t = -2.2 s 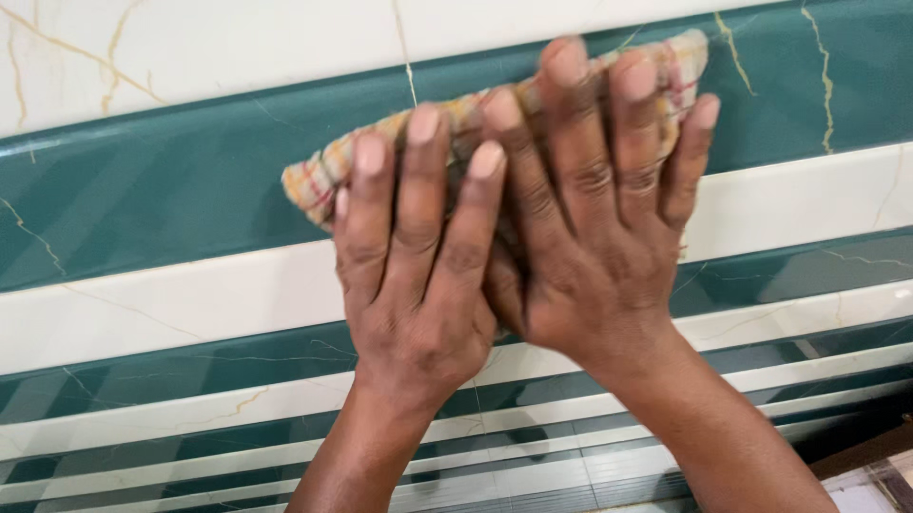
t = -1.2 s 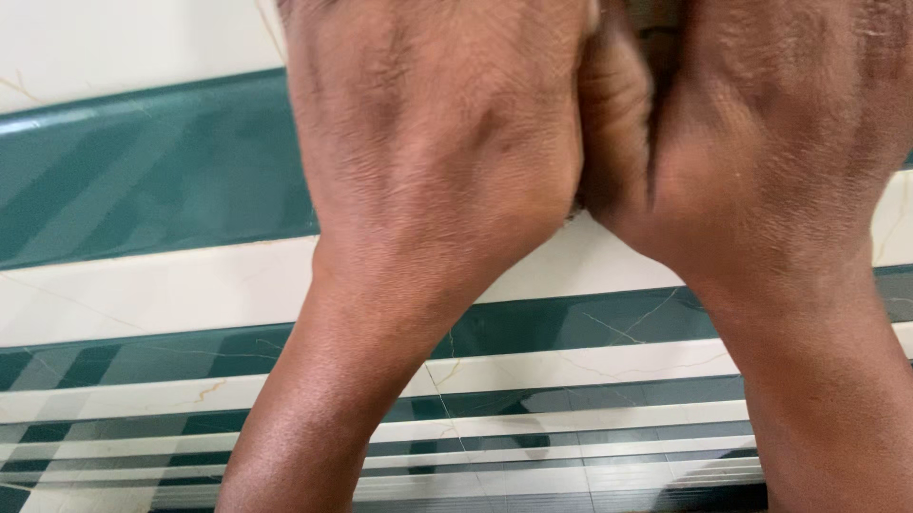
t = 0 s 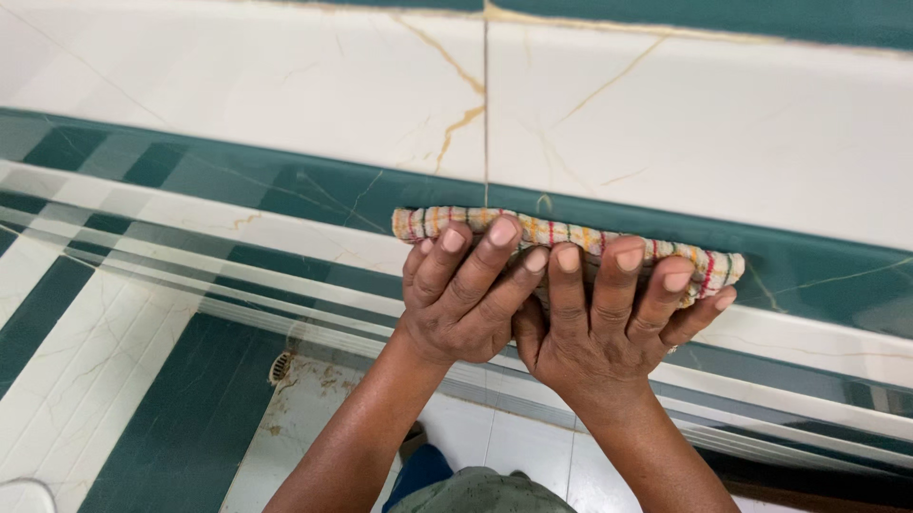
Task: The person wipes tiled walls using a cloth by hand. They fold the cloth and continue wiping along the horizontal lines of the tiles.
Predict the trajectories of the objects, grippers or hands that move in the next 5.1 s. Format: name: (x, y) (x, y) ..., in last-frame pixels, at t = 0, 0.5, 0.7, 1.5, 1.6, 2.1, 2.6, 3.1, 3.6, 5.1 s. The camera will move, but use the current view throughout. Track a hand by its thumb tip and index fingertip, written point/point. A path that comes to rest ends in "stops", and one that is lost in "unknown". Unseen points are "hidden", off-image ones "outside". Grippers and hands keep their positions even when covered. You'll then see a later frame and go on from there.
checkered cloth: (568, 242) (597, 299) (672, 252) (577, 349) (577, 345) (574, 354) (566, 351) (565, 348) (555, 354) (584, 330)
left hand: (517, 291)/(541, 248) (552, 337)/(582, 301) (597, 314)/(637, 268) (555, 377)/(577, 357) (551, 374)/(577, 353) (549, 376)/(570, 360) (546, 376)/(569, 357) (541, 372)/(566, 355) (535, 376)/(561, 362) (551, 363)/(595, 350)
right hand: (525, 302)/(562, 250) (563, 335)/(602, 306) (620, 306)/(681, 258) (567, 367)/(589, 354) (567, 368)/(588, 352) (559, 371)/(589, 362) (558, 369)/(591, 360) (557, 373)/(585, 353) (543, 374)/(581, 356) (558, 340)/(621, 330)

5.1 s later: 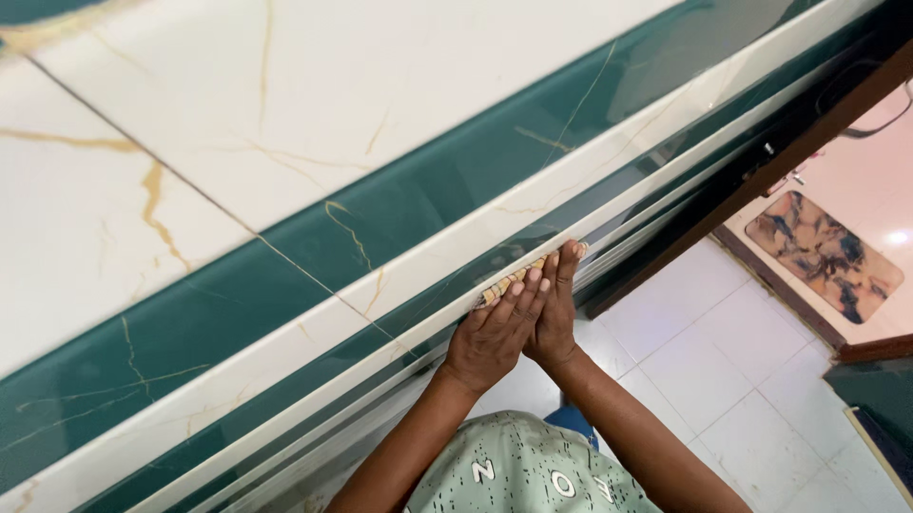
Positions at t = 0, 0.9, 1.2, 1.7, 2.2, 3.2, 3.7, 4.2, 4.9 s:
checkered cloth: (531, 274) (596, 180) (551, 232) (603, 67) (579, 81) (596, 48) (600, 50) (603, 51) (595, 146)
left hand: (525, 314)/(550, 282) (588, 244)/(609, 191) (545, 278)/(554, 234) (570, 155)/(596, 72) (572, 156)/(585, 85) (582, 142)/(606, 58) (595, 50)/(559, 11) (690, 130)/(713, 50) (548, 252)/(586, 189)
right hand: (519, 295)/(555, 256) (591, 203)/(629, 173) (553, 248)/(572, 219) (580, 103)/(622, 57) (579, 126)/(606, 59) (582, 106)/(636, 10) unknown

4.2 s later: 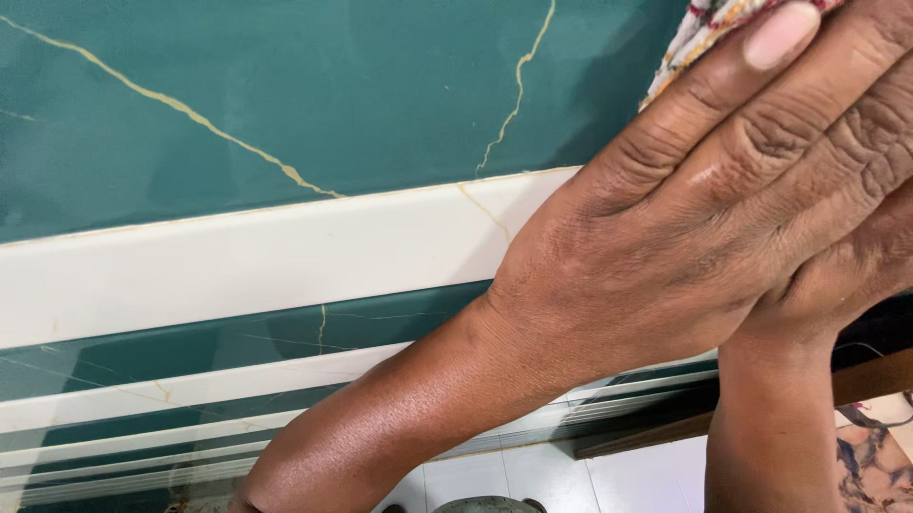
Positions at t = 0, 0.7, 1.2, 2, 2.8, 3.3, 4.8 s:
checkered cloth: (720, 26) (652, 147) (448, 356) (458, 339) (477, 372) (449, 364) (470, 377)
left hand: (834, 202)/outside (493, 309)/(604, 224) (398, 411)/(424, 373) (438, 405)/(446, 356) (448, 408)/(468, 378) (422, 400)/(432, 375) (454, 408)/(464, 388)
right hand: (718, 133)/outside (553, 230)/(740, 149) (445, 370)/(449, 340) (453, 373)/(463, 339) (480, 394)/(479, 371) (455, 390)/(439, 369) (488, 389)/(467, 389)

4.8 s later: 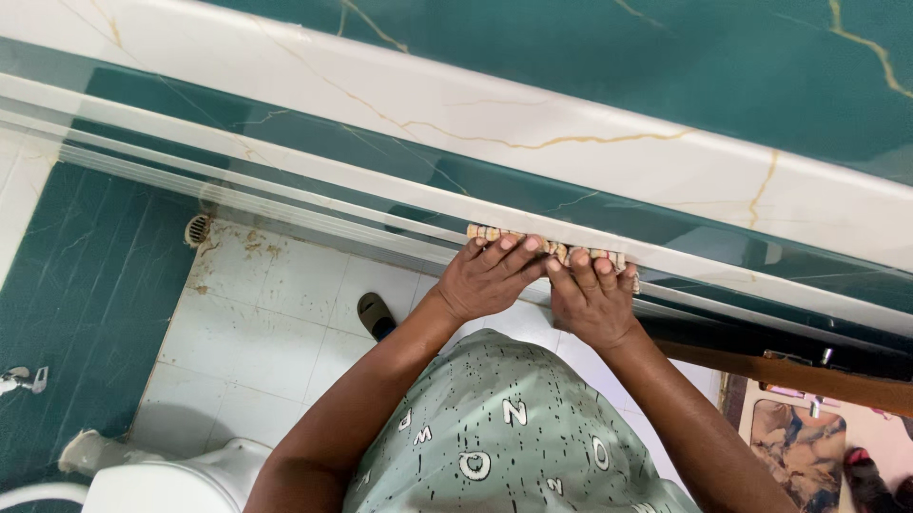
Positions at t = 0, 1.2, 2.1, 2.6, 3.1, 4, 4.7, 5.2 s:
checkered cloth: (553, 251) (572, 277) (547, 277) (544, 261) (547, 262) (557, 284) (690, 200) (711, 146)
dark brown wooden door: (785, 363) (754, 353) (655, 395) stops
left hand: (525, 270)/(549, 257) (543, 272)/(557, 267) (517, 264)/(535, 260) (518, 276)/(544, 261) (499, 278)/(538, 263) (536, 326)/(549, 297) (634, 291)/(667, 236) (666, 275)/(719, 189)
right hand: (557, 269)/(549, 259) (647, 340)/(688, 336) (586, 370)/(622, 351) (529, 289)/(576, 266) (517, 290)/(575, 265) (527, 280)/(590, 291) (652, 198)/(753, 197) (681, 164)/(817, 146)

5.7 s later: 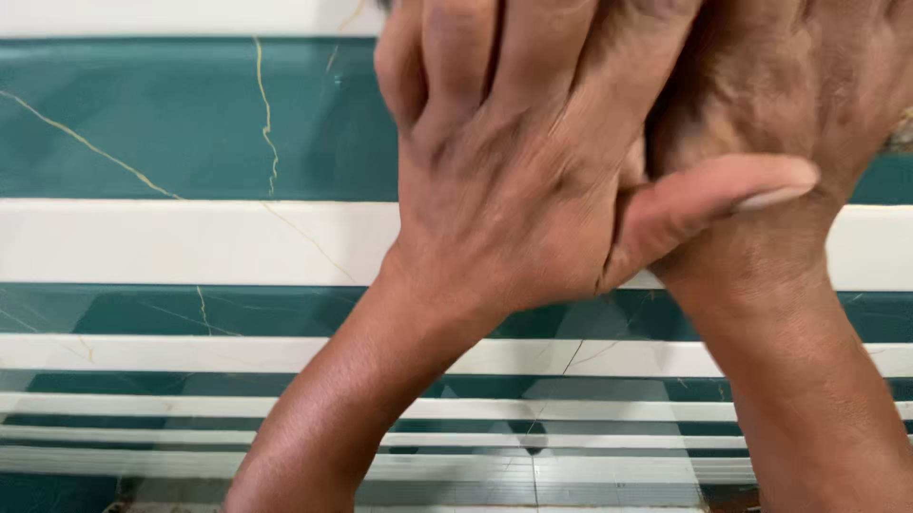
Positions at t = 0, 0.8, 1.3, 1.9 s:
checkered cloth: (597, 179) (582, 324) (592, 317) (599, 300)
left hand: (760, 193)/outside (544, 404)/(566, 342) (549, 373)/(577, 335) (556, 362)/(583, 315)
right hand: (606, 118)/outside (554, 352)/(612, 326) (573, 351)/(628, 322) (580, 341)/(638, 304)

